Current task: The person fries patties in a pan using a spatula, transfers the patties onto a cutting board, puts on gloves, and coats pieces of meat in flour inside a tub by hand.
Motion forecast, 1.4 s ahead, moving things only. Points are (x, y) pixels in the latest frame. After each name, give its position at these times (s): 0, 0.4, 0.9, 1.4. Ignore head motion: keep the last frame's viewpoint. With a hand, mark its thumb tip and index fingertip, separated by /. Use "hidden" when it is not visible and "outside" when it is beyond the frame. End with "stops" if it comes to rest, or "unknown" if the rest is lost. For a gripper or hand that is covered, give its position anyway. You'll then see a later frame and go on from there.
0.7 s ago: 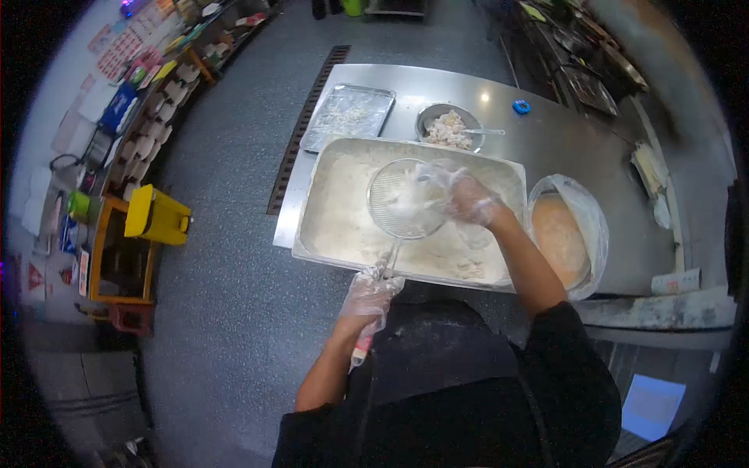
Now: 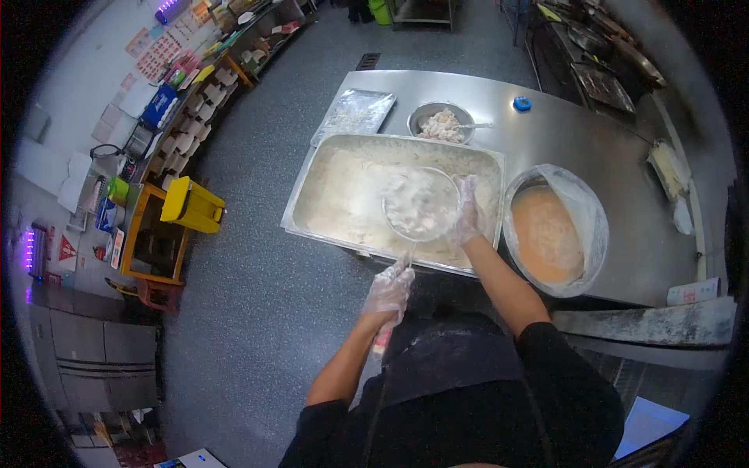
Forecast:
wire mesh strainer with pink handle: (418, 215) (401, 209) (407, 208) (394, 205)
bunch of flour-coated meat pieces: (414, 206) (411, 196) (419, 198) (402, 194)
left hand: (407, 266)/(405, 255) (405, 264)/(404, 259) (406, 269)/(405, 260) (391, 265)/(387, 252)
right hand: (472, 180)/(452, 180) (478, 182)/(449, 180) (475, 184)/(444, 183) (444, 202)/(435, 204)

